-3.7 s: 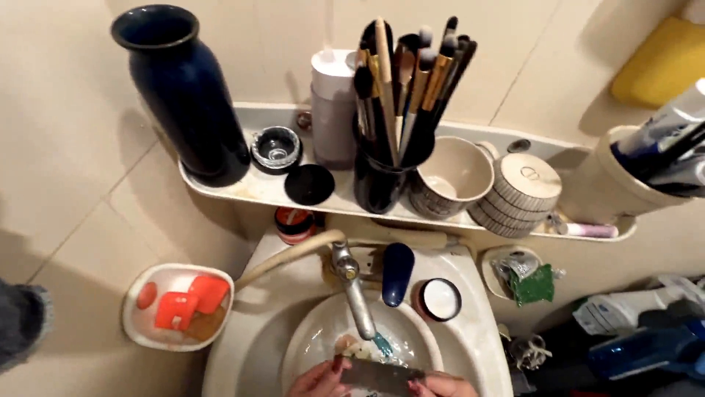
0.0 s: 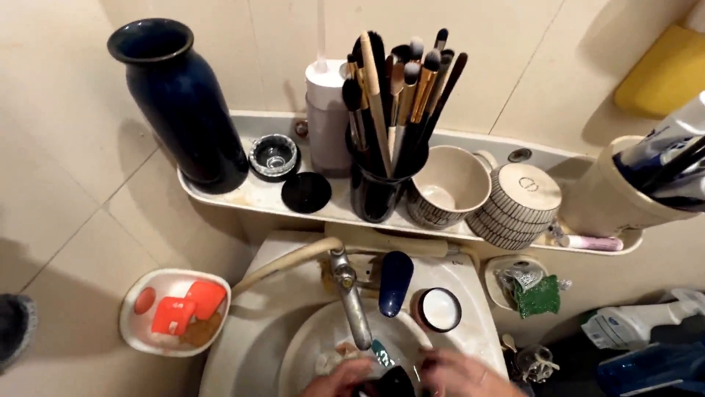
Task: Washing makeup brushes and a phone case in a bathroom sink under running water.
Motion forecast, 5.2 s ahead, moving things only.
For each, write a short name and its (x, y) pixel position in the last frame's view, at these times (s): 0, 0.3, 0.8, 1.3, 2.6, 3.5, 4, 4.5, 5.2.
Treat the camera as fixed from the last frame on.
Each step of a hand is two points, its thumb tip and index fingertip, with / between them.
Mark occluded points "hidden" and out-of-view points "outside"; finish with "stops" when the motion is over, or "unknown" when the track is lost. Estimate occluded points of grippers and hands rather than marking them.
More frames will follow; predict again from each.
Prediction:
small amber jar: (372, 391) (354, 383) (360, 353) (350, 355) (323, 367) (293, 277) stops
black jar lid with shiny lining: (392, 384) (505, 323) (459, 280) stops
small white soap piece: hidden (359, 373) (359, 343) (348, 344) (419, 361) (432, 390) (425, 392) (422, 389) (407, 376)
left hand: outside/(367, 355) outside/(361, 350) (372, 391)/(354, 316) (366, 391)/(347, 319) outside/(313, 333) (320, 368)/(318, 346) outside/(334, 378) outside outside/(383, 383)
right hand: (425, 387)/(414, 359) (486, 339)/(520, 314) (461, 302)/(470, 264) (480, 308)/(485, 283) (422, 376)/(417, 365) outside/(428, 391) outside/(424, 395) outside/(418, 383) (415, 388)/(413, 374)

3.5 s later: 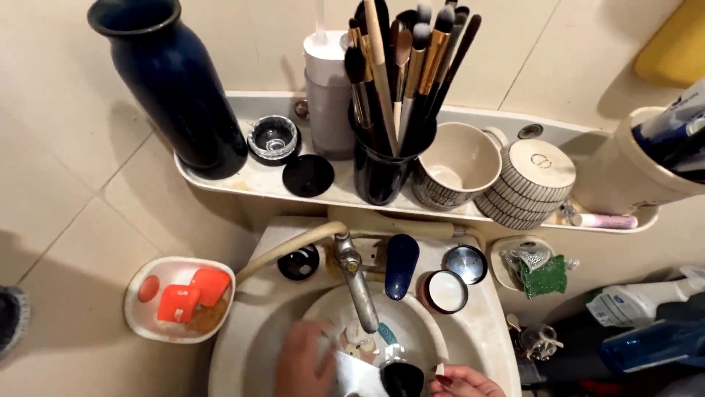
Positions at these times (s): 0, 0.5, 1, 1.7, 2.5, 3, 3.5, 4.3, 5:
flat silver case-like plate with a hole: (357, 376) (357, 376) (367, 393) (410, 396) (410, 395) outside outside outside (400, 381)
small white soap piece: (441, 371) (434, 372) (431, 370) (418, 358) (420, 360) (415, 367) hidden hidden hidden
left hand: (329, 351)/(326, 330) (345, 391)/(342, 360) (344, 388)/(345, 386) outside/(392, 366) (381, 387)/(393, 354) outside/(399, 352) outside/(408, 353) outside/(404, 353) outside/(393, 351)
right hand: (444, 382)/(437, 371) (441, 382)/(432, 376) (437, 383)/(427, 364) (425, 371)/(423, 356) (423, 370)/(427, 349) (420, 372)/(418, 361) (419, 366)/(422, 356) (406, 362)/(407, 356) (373, 385)/(401, 337)

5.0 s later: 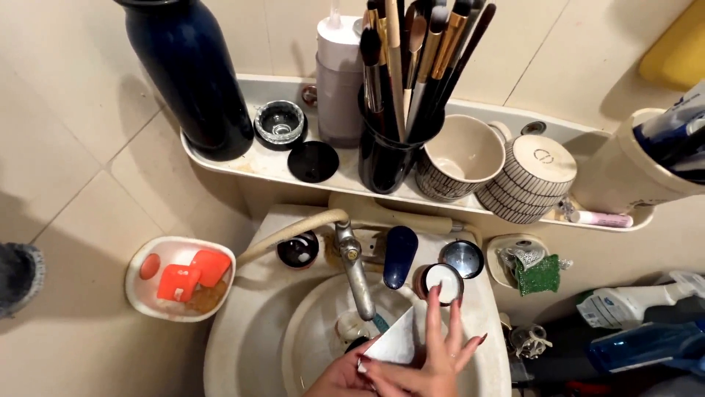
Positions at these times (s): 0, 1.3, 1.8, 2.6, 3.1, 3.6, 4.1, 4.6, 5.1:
flat silver case-like plate with a hole: (397, 342) (398, 344) (393, 346) (395, 335) (382, 334) (385, 323) (382, 324) (388, 323) (394, 323)
left hand: (380, 394)/(386, 336) (380, 394)/(394, 332) (381, 394)/(390, 328) (375, 389)/(383, 319) (368, 371)/(368, 318) (361, 352)/(362, 301) (342, 324)/(362, 301) (340, 325)/(365, 301) (328, 318)/(370, 301)
right hand: (366, 365)/(395, 320) (392, 376)/(389, 336) (414, 349)/(416, 307) (394, 377)/(381, 335) (420, 351)/(411, 311) (402, 377)/(398, 336) (425, 358)/(417, 314) (394, 368)/(389, 329) (370, 383)/(361, 346)

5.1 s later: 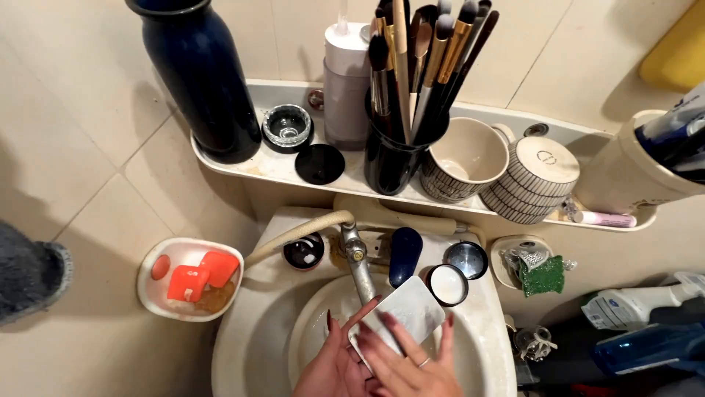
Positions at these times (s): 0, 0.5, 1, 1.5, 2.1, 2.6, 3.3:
left hand: (332, 317)/(373, 300) (350, 326)/(370, 299) (347, 325)/(367, 302) (343, 320)/(367, 297) (346, 323)/(368, 299) stops
right hand: (373, 381)/(365, 344) (389, 359)/(383, 315) (425, 351)/(417, 308) (399, 384)/(403, 340) (416, 362)/(410, 324) (393, 375)/(384, 330) (406, 347)/(404, 305)

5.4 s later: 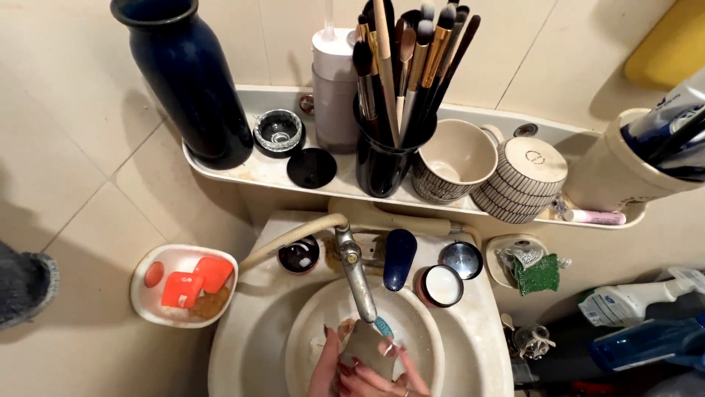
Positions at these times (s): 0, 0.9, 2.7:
flat silver case-like plate with a hole: (368, 351) (375, 361) (382, 351)
left hand: (334, 325)/(374, 352) (363, 320)/(356, 330) (365, 314)/(390, 309)
right hand: outside/(335, 381) (383, 380)/(378, 340) (381, 391)/(360, 354)

